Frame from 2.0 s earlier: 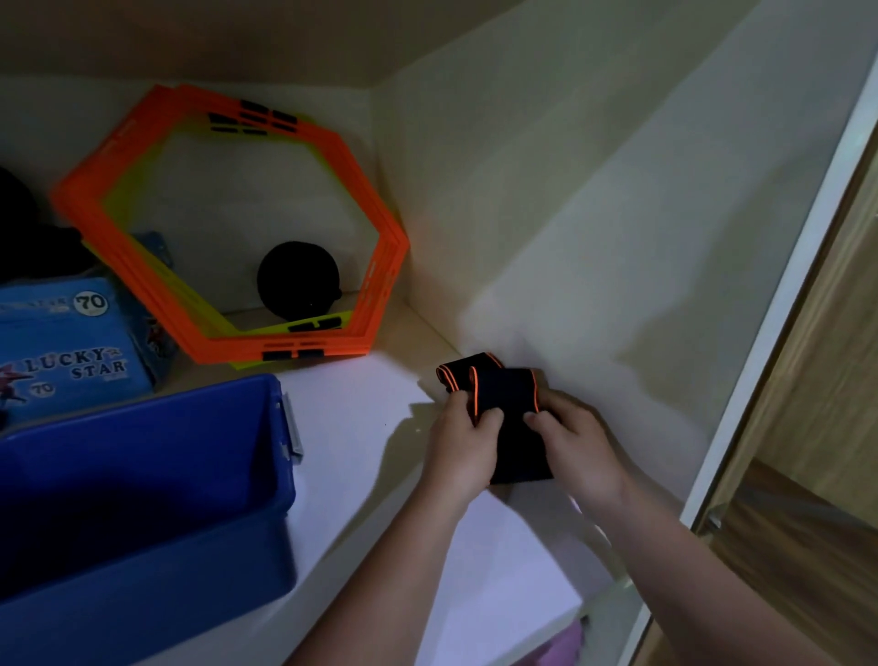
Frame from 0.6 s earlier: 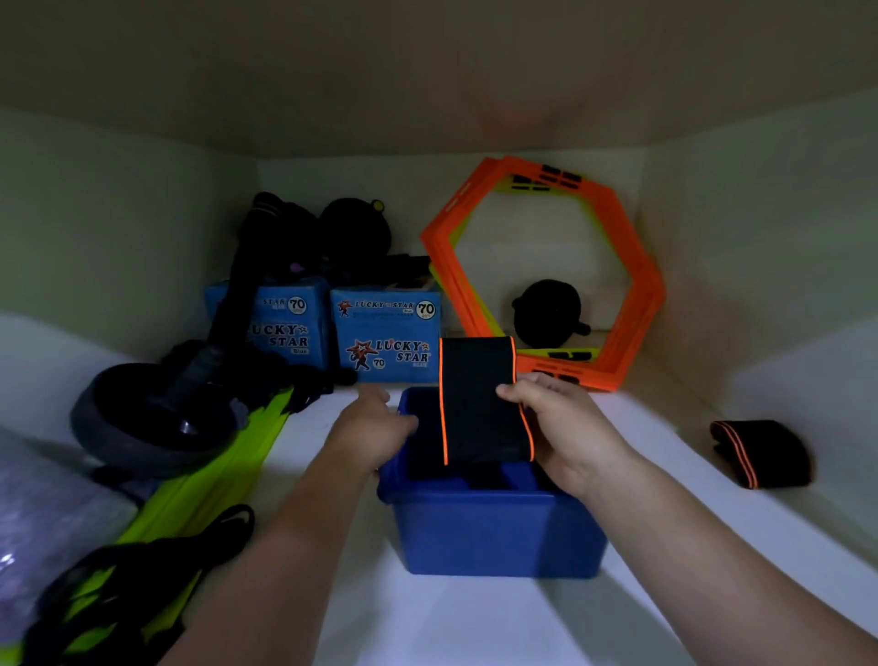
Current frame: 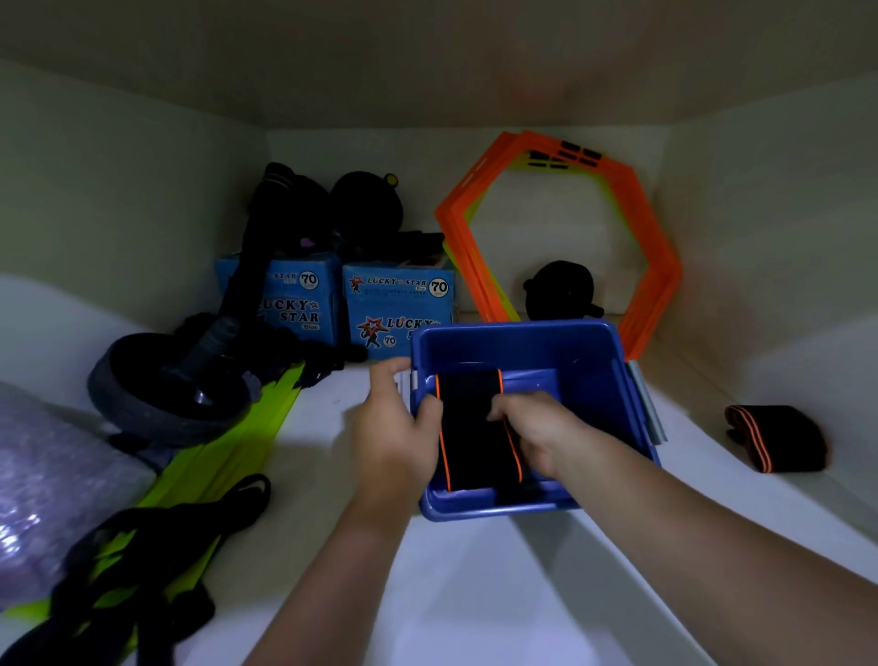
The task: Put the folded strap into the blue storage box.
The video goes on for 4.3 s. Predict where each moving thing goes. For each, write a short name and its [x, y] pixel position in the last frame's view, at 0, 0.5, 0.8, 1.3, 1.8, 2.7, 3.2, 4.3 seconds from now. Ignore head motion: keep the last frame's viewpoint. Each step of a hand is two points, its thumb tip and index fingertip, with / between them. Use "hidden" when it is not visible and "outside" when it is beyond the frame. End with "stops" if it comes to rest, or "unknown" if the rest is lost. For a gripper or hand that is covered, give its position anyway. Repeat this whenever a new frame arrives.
black strap with orange edges: [476, 430] [465, 449] [467, 463] [467, 460] [463, 411] [477, 449] stops
blue storage box: [532, 419] [530, 421] [532, 425] [534, 426] [529, 421] [526, 417] [526, 423] [516, 456]
left hand: [425, 391]/[410, 363] [425, 399]/[413, 369] [426, 403]/[414, 371] [426, 405]/[414, 372] [424, 403]/[415, 370] [420, 394]/[412, 363] [421, 381]/[416, 359] [483, 333]/[449, 316]
right hand: [491, 422]/[480, 415] [472, 438]/[483, 440] [471, 456]/[490, 452] [480, 486]/[481, 462] [479, 430]/[495, 389] [649, 367]/[673, 336] [615, 407]/[611, 384] [646, 375]/[651, 376]

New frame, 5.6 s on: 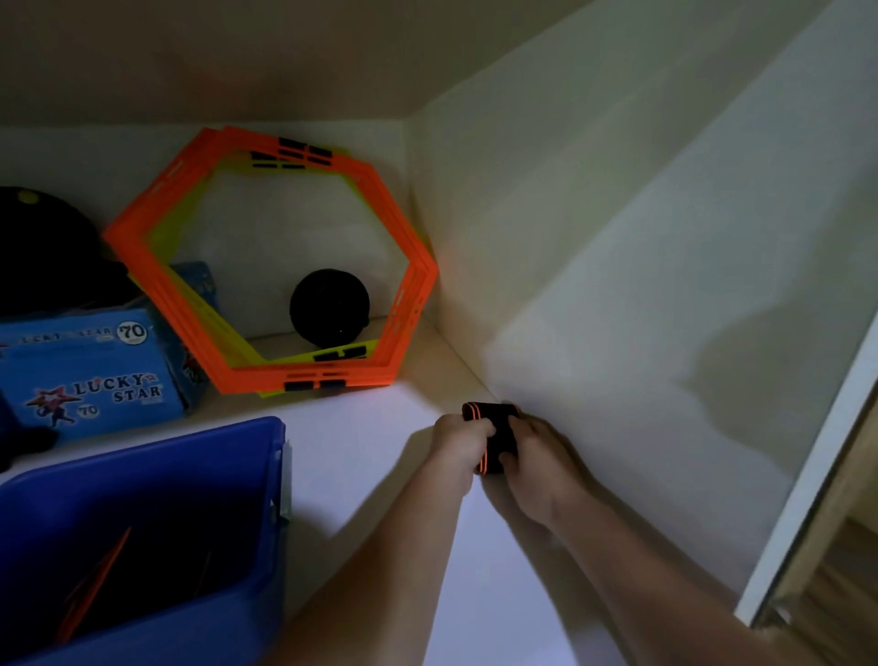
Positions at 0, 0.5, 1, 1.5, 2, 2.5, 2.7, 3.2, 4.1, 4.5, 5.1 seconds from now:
black strap with orange edges: [494, 435] [441, 367] [96, 415] [1, 477] [79, 545] [148, 572] [147, 580] outside stops
blue storage box: [137, 556] [137, 556] [137, 556] [119, 597] [81, 538] [72, 560] [68, 560] [79, 549] [114, 635] outside outside
left hand: [496, 434]/[494, 431] [418, 365]/[424, 340] outside outside outside outside outside outside outside outside outside
right hand: [511, 449]/[506, 413] [459, 369]/[454, 363] [202, 389]/[181, 383] [139, 432]/[121, 426] [175, 483]/[194, 439] [228, 519]/[249, 459] [218, 526]/[245, 508] [171, 438]/[171, 407] [322, 497]/[344, 434] [345, 541]/[361, 478] [253, 497]/[318, 422]

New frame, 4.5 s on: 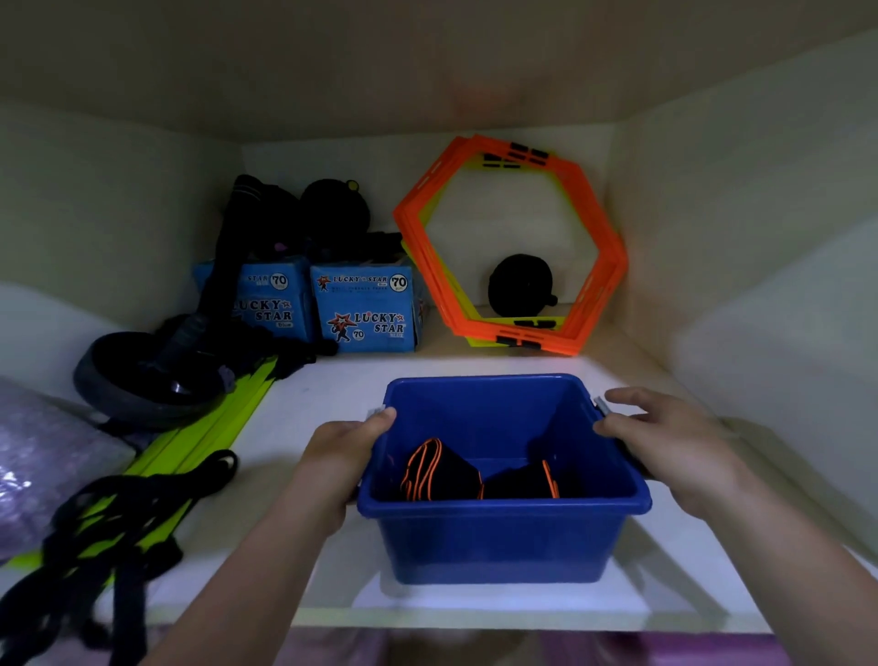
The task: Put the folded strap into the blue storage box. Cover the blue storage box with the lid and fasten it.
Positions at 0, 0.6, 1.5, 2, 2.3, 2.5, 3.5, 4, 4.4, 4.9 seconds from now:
blue storage box: [501, 481] [505, 540] stops
blue lid with handle: hidden hidden outside outside outside outside [509, 352] [494, 430] [497, 439] [466, 435]
left hand: [391, 409]/[394, 437] [414, 355]/[379, 331] outside outside outside outside [435, 465]/[372, 397] [428, 507]/[385, 462] [431, 509]/[394, 475] [320, 443]/[338, 431]
right hand: [599, 426]/[603, 394] [584, 362]/[601, 336] outside outside outside outside [618, 472]/[654, 390] [589, 520]/[604, 461] [594, 521]/[595, 479] [459, 466]/[452, 393]

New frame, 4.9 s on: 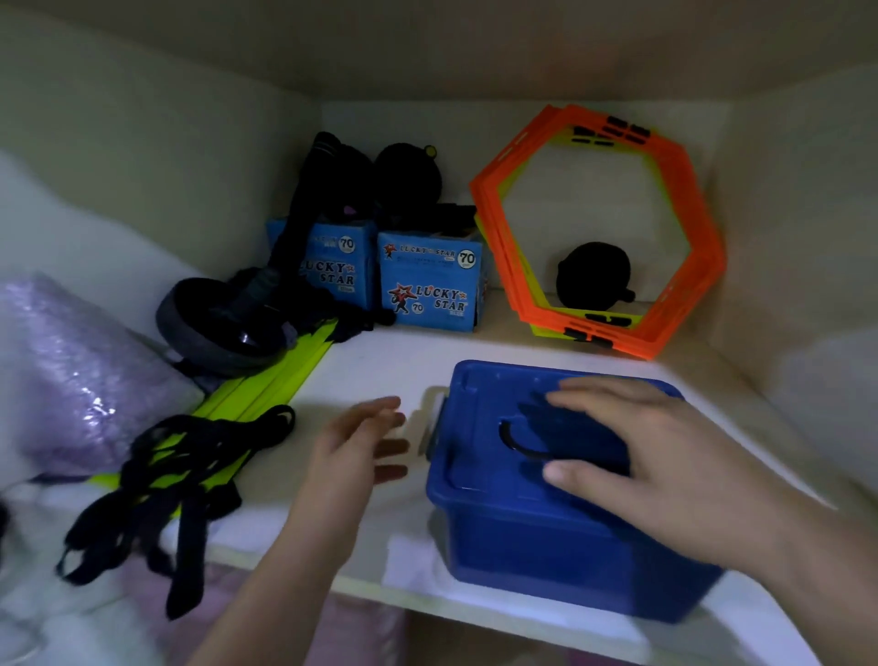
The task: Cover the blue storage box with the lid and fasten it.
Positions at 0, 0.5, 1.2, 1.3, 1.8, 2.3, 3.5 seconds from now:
blue storage box: [569, 552] [569, 552] [569, 552] [569, 552] [569, 552] [569, 552] [434, 405]
blue lid with handle: [556, 437] [555, 440] [599, 446] [597, 446] [586, 445] [620, 445] [432, 338]
left hand: [384, 416]/[402, 407] [455, 411]/[470, 418] [652, 439]/[631, 378] [708, 466]/[677, 385] [730, 502]/[682, 400] [646, 458]/[590, 357] [376, 367]/[349, 358]
right hand: [550, 472]/[538, 386] [472, 456]/[481, 385] [739, 460]/[715, 469] [708, 452]/[692, 461] [691, 444]/[665, 450] [759, 459]/[737, 406] [484, 384]/[497, 342]

